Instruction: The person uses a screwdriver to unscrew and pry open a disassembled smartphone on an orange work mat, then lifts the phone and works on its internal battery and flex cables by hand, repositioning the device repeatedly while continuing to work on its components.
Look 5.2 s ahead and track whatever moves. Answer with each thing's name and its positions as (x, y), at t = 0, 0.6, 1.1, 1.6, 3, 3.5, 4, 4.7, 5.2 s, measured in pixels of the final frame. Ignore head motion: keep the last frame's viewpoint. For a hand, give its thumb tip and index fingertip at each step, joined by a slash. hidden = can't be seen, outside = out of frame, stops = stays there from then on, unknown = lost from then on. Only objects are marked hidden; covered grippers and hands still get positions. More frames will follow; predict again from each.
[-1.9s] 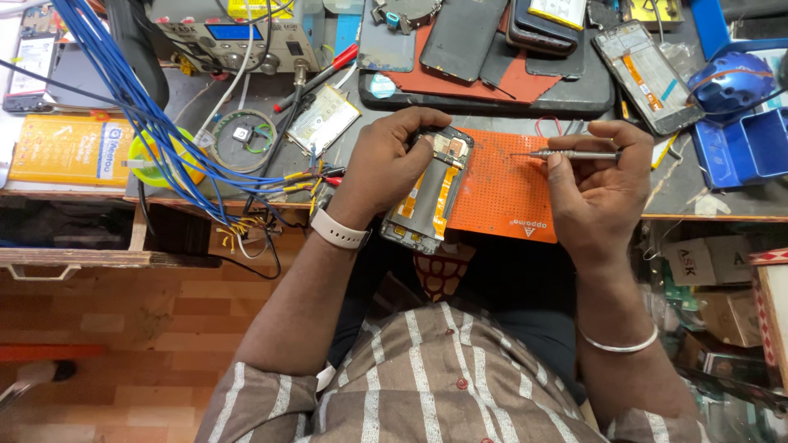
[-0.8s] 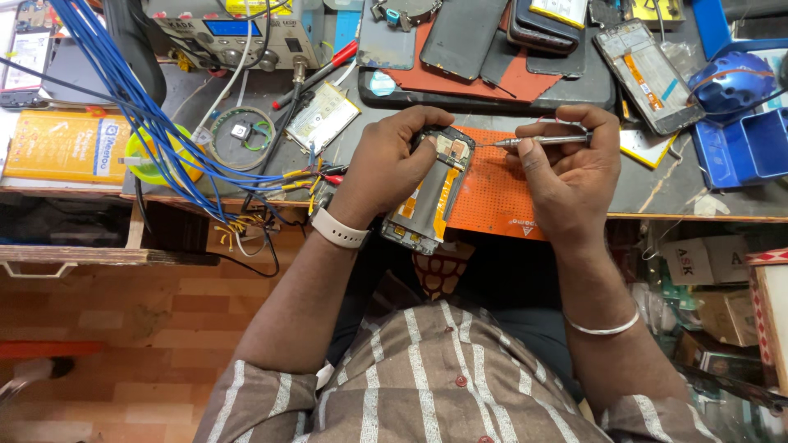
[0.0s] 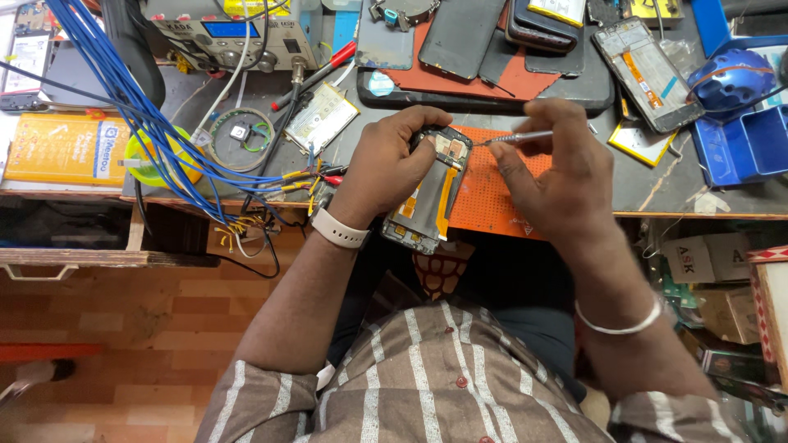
silver precision screwdriver: (520, 138) (512, 133) (517, 133) (539, 132) (538, 142) (537, 142) (537, 143) (534, 143) (518, 127)
right hand: (499, 144)/(530, 110) (509, 147)/(522, 106) (502, 144)/(524, 108) (529, 131)/(559, 107) (529, 144)/(565, 121) (523, 144)/(556, 121) (525, 145)/(558, 122) (522, 144)/(552, 123) (503, 126)/(525, 98)

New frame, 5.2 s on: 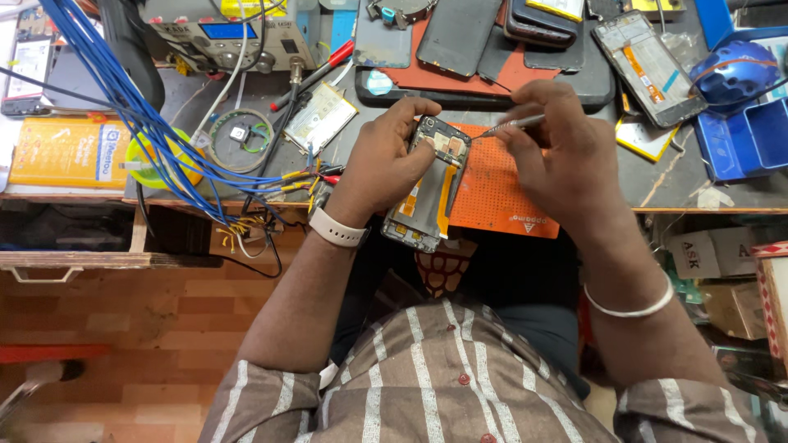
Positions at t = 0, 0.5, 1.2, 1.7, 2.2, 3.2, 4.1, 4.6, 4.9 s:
opened smartphone with orange flex cables: (426, 185) (426, 185) (427, 187) (425, 153) (426, 125) (435, 131) (436, 131) (432, 125) (440, 125)
silver precision screwdriver: (512, 126) (510, 124) (510, 129) (500, 122) stops
left hand: (426, 142)/(434, 109) (426, 147)/(431, 115) (424, 153)/(434, 110) (405, 130)/(391, 80) (411, 131)/(370, 61) (420, 151)/(418, 105) (419, 156)/(421, 108) (417, 154)/(423, 103) (423, 151)/(428, 103)
right hand: (500, 124)/(520, 95) (503, 130)/(520, 87) (501, 132)/(517, 107) (514, 134)/(511, 131) (465, 185)/(479, 115) (470, 179)/(490, 124) (469, 183)/(489, 122) (467, 181)/(484, 119) (473, 180)/(490, 118)

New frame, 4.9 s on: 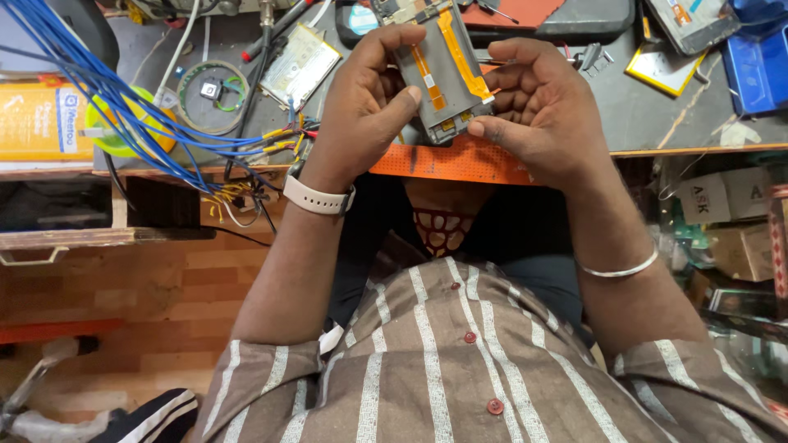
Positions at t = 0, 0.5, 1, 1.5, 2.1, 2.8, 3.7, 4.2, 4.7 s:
opened smartphone with orange flex cables: (435, 62) (433, 60) (429, 58) (428, 60) (431, 55) (432, 55) (467, 61) (505, 42) (466, 33)
left hand: (416, 95)/(420, 34) (415, 94)/(421, 33) (411, 96)/(419, 35) (410, 96)/(418, 35) (410, 96)/(420, 38) (410, 96)/(421, 36) (440, 90)/(444, 32) (490, 77)/(493, 30) (455, 51)/(440, 8)
right hand: (475, 126)/(493, 49) (477, 126)/(494, 49) (474, 126)/(491, 48) (472, 126)/(489, 49) (476, 127)/(491, 50) (477, 126)/(492, 49) (542, 119)/(588, 54) (596, 219)/(604, 224) (464, 153)/(467, 151)

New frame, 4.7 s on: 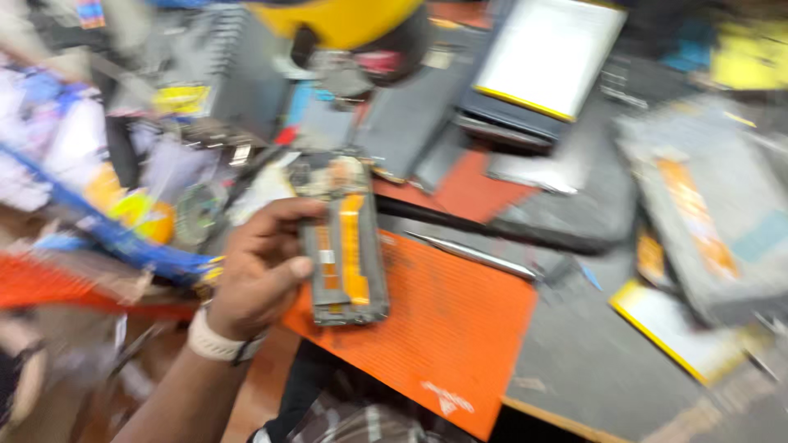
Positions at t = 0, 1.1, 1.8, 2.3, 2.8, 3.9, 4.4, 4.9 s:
opened smartphone with orange flex cables: (341, 237) (348, 216) (343, 217) (254, 278) (182, 278) (206, 277) (192, 249) (185, 245)
small green circuit board: hidden hidden hidden hidden (111, 414) (201, 366) (229, 331) (219, 313)
left hand: (305, 264)/(315, 207) (322, 224)/(326, 190) (314, 226)/(320, 192) (235, 287)/(211, 210) (177, 290)/(136, 204) (194, 292)/(150, 204) (193, 329)/(138, 205) (196, 306)/(154, 197)
right hand: (449, 302)/(461, 297) (322, 320)/(324, 309) (330, 308)/(331, 296) outside (131, 417)/(91, 426) (222, 383)/(205, 378) (245, 333)/(277, 265) (243, 330)/(246, 293)

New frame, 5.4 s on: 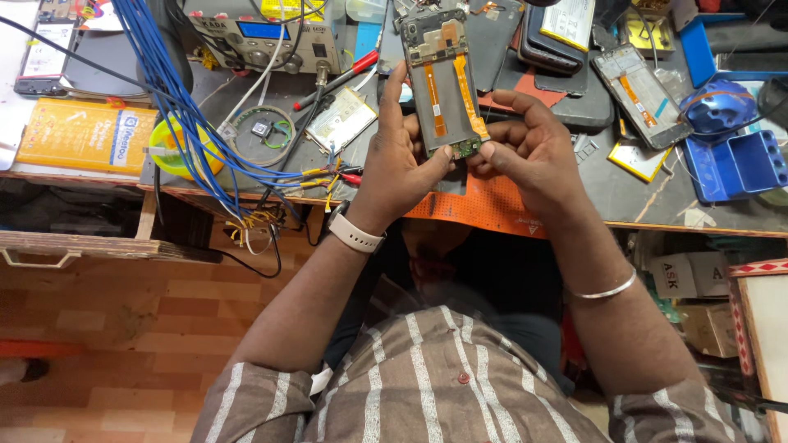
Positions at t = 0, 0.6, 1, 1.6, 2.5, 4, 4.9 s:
opened smartphone with orange flex cables: (443, 86) (452, 86) (453, 86) (456, 86) (462, 86) (418, 138) (419, 143)
small green circuit board: (461, 149) (466, 150) (468, 151) (473, 150) (477, 149) (442, 195) (440, 201)
left hand: (446, 149)/(397, 61) (452, 153)/(473, 121) (454, 154)/(477, 111) (454, 155)/(484, 120) (461, 155)/(488, 104) (428, 118)/(395, 97) (430, 126)/(393, 98)
right hand: (489, 147)/(496, 98) (482, 145)/(492, 100) (487, 146)/(492, 101) (494, 143)/(492, 102) (492, 142)/(494, 104) (466, 186)/(454, 125) (441, 136)/(459, 167)

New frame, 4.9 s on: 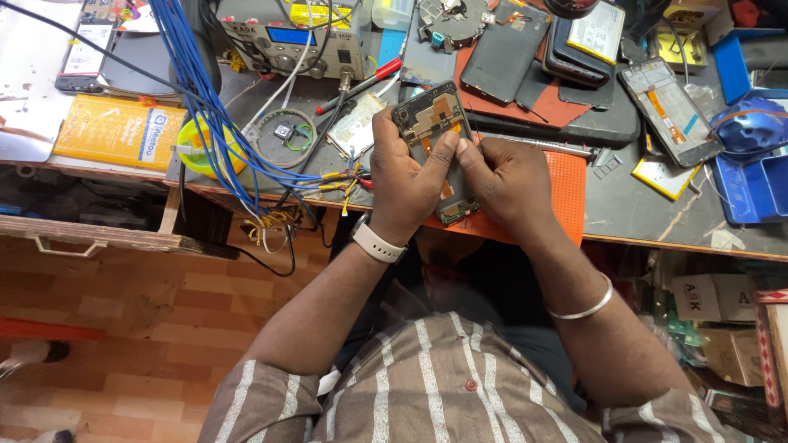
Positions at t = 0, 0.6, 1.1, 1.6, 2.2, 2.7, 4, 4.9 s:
opened smartphone with orange flex cables: (440, 153) (437, 155) (443, 157) (440, 154) (434, 148) (439, 152) (464, 163) (470, 167)
left hand: (451, 136)/(416, 108) (445, 140)/(413, 112) (456, 152)/(415, 115) (455, 139)/(427, 115) (446, 134)/(424, 102) (453, 138)/(433, 106) (481, 157)/(467, 129) (490, 163)/(474, 129)
right hand: (462, 146)/(478, 177) (459, 137)/(467, 172) (466, 136)/(473, 164) (461, 129)/(469, 163) (486, 182)/(472, 153) (475, 153)/(473, 125) (501, 134)/(493, 127) (512, 143)/(501, 131)

